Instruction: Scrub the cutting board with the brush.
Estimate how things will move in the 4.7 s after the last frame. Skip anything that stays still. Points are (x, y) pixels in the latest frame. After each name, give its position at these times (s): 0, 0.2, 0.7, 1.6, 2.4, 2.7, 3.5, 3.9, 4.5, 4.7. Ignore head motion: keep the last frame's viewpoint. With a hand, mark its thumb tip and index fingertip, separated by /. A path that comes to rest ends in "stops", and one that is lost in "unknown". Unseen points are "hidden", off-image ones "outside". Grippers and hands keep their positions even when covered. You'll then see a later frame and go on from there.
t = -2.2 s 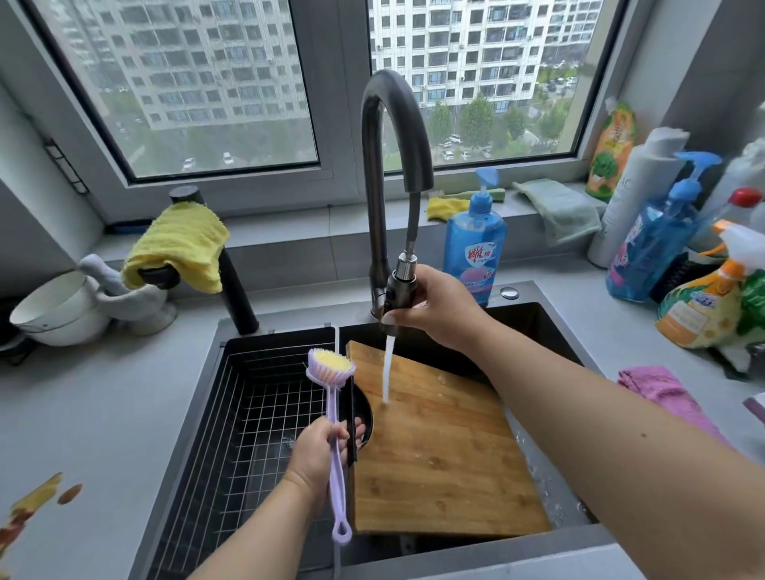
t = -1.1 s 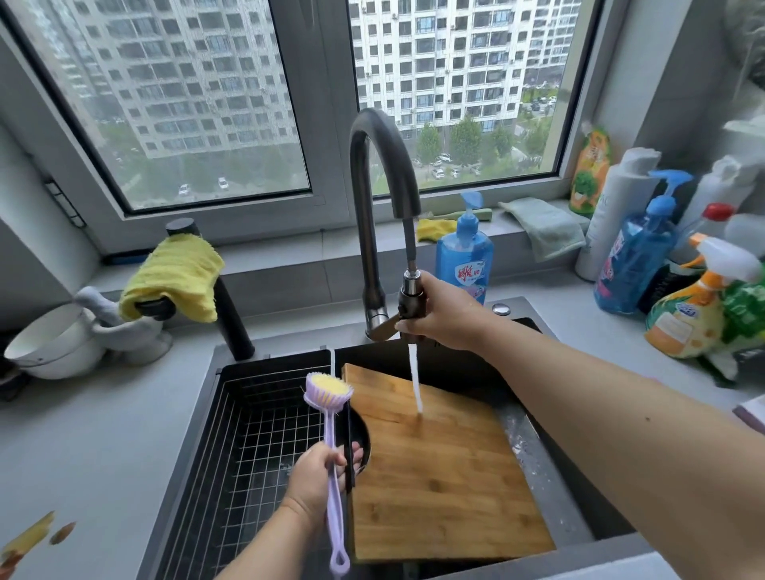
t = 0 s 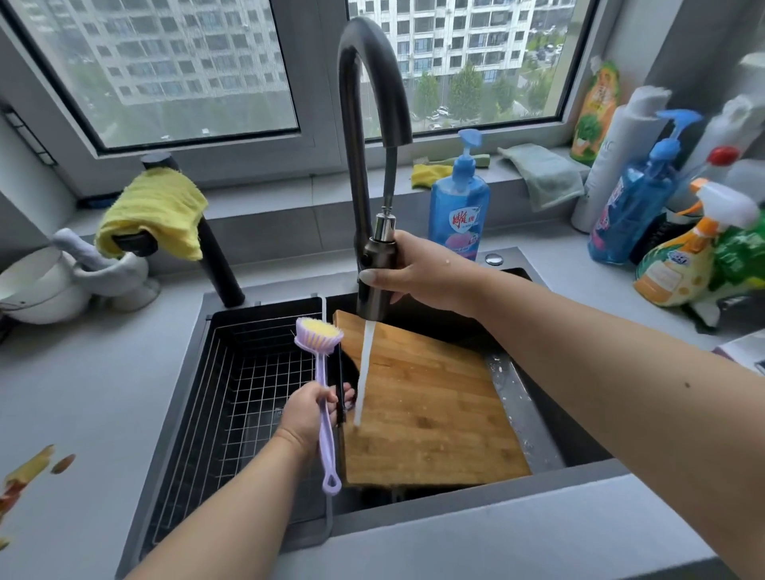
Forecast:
purple dish brush: (322, 392) (322, 391) (322, 391) (321, 392) (323, 391) (324, 392) (323, 392) (323, 392) (332, 389) (339, 390)
pull-out faucet spray head: (378, 273) (389, 274) (440, 257) (371, 249) (412, 247) (402, 259) (385, 256) (382, 274) (411, 223) (405, 190)
left hand: (330, 399)/(340, 398) (329, 400)/(343, 400) (331, 399)/(346, 395) (323, 376)/(333, 393) (324, 379)/(332, 394) (325, 380)/(332, 396) (323, 381)/(332, 395) (325, 380)/(331, 395) (339, 376)/(343, 395) (345, 373)/(354, 395)
right hand: (360, 274)/(369, 257) (370, 276)/(380, 261) (419, 272)/(427, 251) (354, 257)/(365, 230) (397, 264)/(404, 238) (386, 275)/(390, 247) (368, 272)/(376, 246) (368, 288)/(371, 266) (397, 232)/(413, 210) (388, 182)/(402, 165)

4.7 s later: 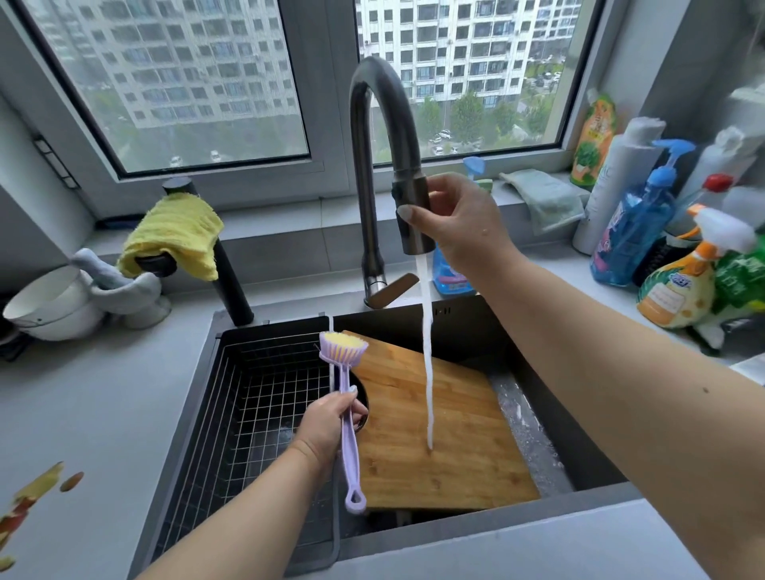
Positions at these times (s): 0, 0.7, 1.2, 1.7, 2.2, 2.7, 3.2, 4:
wooden cutting board: (433, 429) (431, 421) (427, 412) (435, 422) (375, 399) (286, 412) (196, 405) (219, 421)
purple dish brush: (347, 409) (369, 387) (427, 370) (475, 380) (489, 388) (428, 405) (345, 386) (331, 384)
left hand: (353, 392)/(362, 414) (377, 363)/(393, 368) (390, 360)/(394, 377) (393, 368)/(397, 390) (298, 342)/(302, 362) (139, 366)/(152, 389) outside (90, 364)/(100, 388)
right hand: (397, 209)/(411, 193) (366, 420)/(373, 394) (434, 412)/(424, 402) (464, 392)/(469, 405) (475, 395)/(479, 401) (405, 414)/(417, 422) (330, 403)/(333, 410) (320, 394)/(325, 404)

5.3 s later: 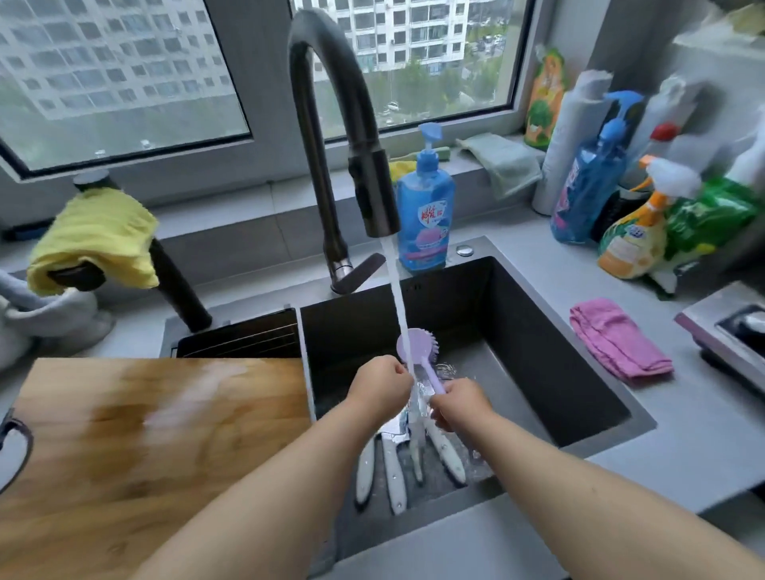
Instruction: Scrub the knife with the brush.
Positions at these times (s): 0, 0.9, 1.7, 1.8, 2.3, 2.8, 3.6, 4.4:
purple dish brush: (434, 380) (463, 385) (467, 382) (468, 382) (468, 379) (475, 373) (454, 335) (460, 339)
white-handled cleaver: (368, 445) (375, 429) (374, 422) (373, 411) (386, 400) (409, 369) (395, 344) (397, 333)
left hand: (400, 380)/(403, 390) (384, 452)/(375, 455) (384, 460)/(371, 459) (373, 455)/(365, 453) (385, 437)/(390, 434) (404, 397)/(390, 409) (389, 371)/(375, 384) (385, 361)/(372, 370)
right hand: (433, 403)/(432, 408) (458, 404)/(459, 405) (464, 403)/(465, 401) (464, 401)/(465, 402) (466, 392)/(461, 389) (480, 378)/(458, 367) (455, 337)/(440, 339) (461, 342)/(440, 327)

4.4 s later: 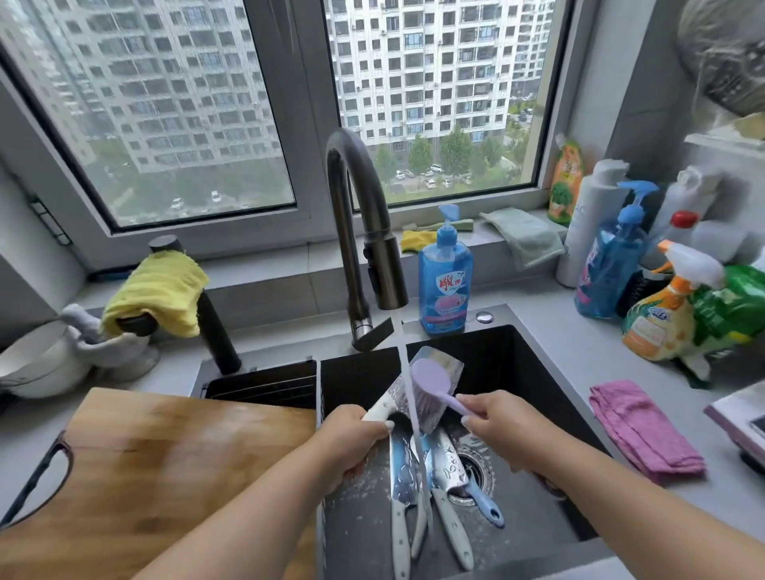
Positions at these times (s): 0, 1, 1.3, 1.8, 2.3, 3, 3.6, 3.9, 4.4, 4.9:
purple dish brush: (465, 410) (476, 410) (469, 410) (492, 415) (495, 387) (498, 370) (490, 393) (483, 427) (472, 411) (506, 402)
white-handled cleaver: (404, 397) (406, 396) (410, 397) (401, 385) (411, 387) (428, 409) (418, 424) (420, 432) (425, 420) (423, 403)
left hand: (390, 425)/(376, 433) (395, 423)/(381, 433) (398, 422)/(385, 433) (387, 415)/(375, 427) (398, 412)/(384, 424) (402, 440)/(393, 448) (395, 445)/(396, 462) (403, 462)/(387, 447) (387, 448)/(393, 430) (383, 433)/(390, 414)
right hand: (465, 414)/(446, 395) (472, 414)/(454, 397) (472, 414)/(451, 393) (491, 418)/(467, 397) (496, 391)/(474, 369) (498, 373)/(479, 349) (489, 398)/(473, 373) (483, 427)/(460, 414) (472, 415)/(454, 414) (502, 399)/(495, 406)

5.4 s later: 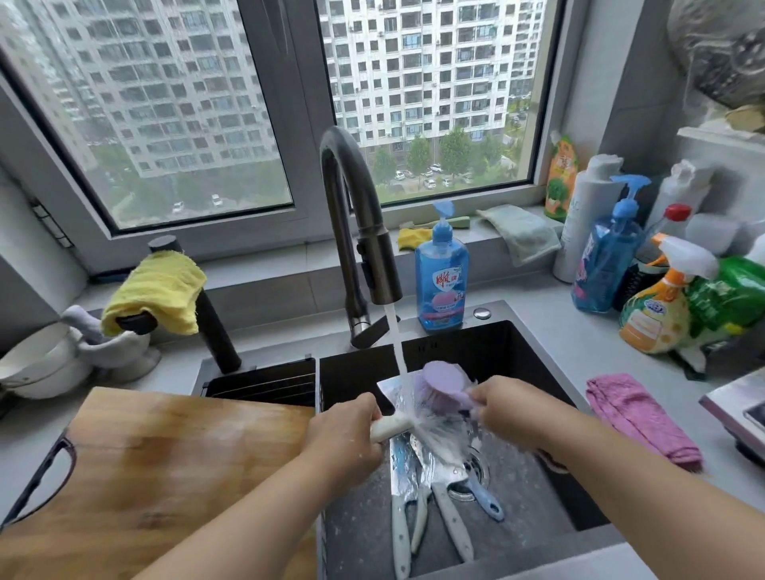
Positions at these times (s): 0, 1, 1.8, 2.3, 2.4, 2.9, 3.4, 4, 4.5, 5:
purple dish brush: (476, 407) (482, 413) (465, 434) (472, 442) (483, 443) (470, 443) (460, 430) (455, 444) (456, 454) (473, 456)
white-handled cleaver: (409, 407) (401, 449) (403, 443) (388, 442) (385, 436) (371, 438) (363, 437) (255, 442) (290, 467) (296, 480)
left hand: (375, 434)/(382, 414) (390, 472)/(382, 483) (389, 470)/(390, 477) (381, 467)/(382, 475) (377, 465)/(378, 475) (359, 467)/(365, 478) (348, 477)/(343, 485) (240, 502)/(241, 514) (274, 506)/(259, 544) (275, 474)/(281, 497)
right hand: (477, 408)/(472, 411) (482, 416)/(479, 428) (475, 440)/(467, 450) (473, 446)/(468, 450) (481, 448)/(478, 452) (474, 447)/(463, 456) (466, 436)/(456, 437) (461, 449)/(449, 459) (458, 455)/(447, 455) (476, 459)/(467, 458)

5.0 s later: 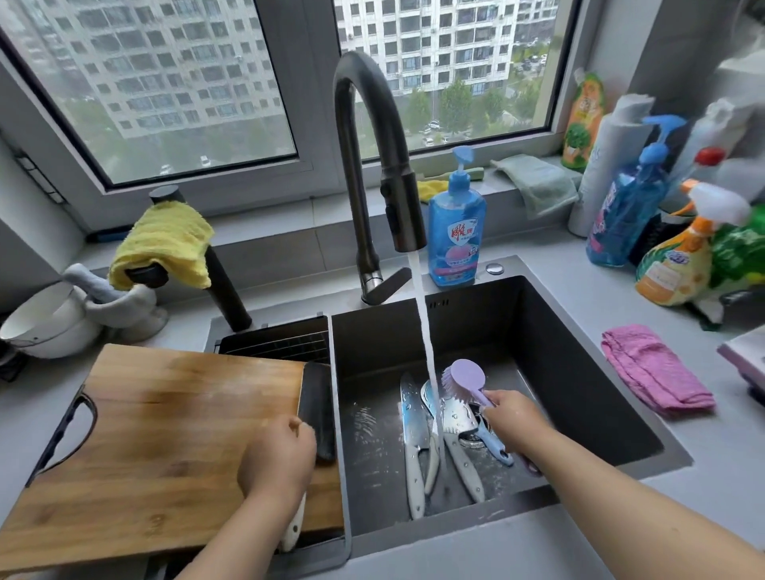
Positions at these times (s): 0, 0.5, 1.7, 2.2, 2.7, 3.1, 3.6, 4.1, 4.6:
purple dish brush: (488, 405) (506, 397) (517, 398) (516, 401) (479, 419) (475, 421) (504, 396) (497, 428) (494, 404)
white-handled chef's knife: (453, 433) (453, 433) (453, 422) (446, 413) (429, 432) (422, 426) (434, 428) (439, 434) (455, 422)
left hand: (296, 424)/(304, 445) (436, 405)/(443, 404) (481, 462)/(467, 463) (454, 443)/(438, 439) (419, 469)/(428, 454) (409, 469)/(414, 457) (421, 468)/(422, 468) (439, 451)/(440, 460) (450, 454)/(448, 449)
right hand: (491, 408)/(481, 408) (510, 398)/(497, 399) (518, 397)/(510, 396) (522, 402)/(508, 402) (489, 422)/(473, 431) (487, 424)/(472, 435) (499, 399)/(499, 407) (501, 433)/(489, 436) (510, 410)/(495, 416)

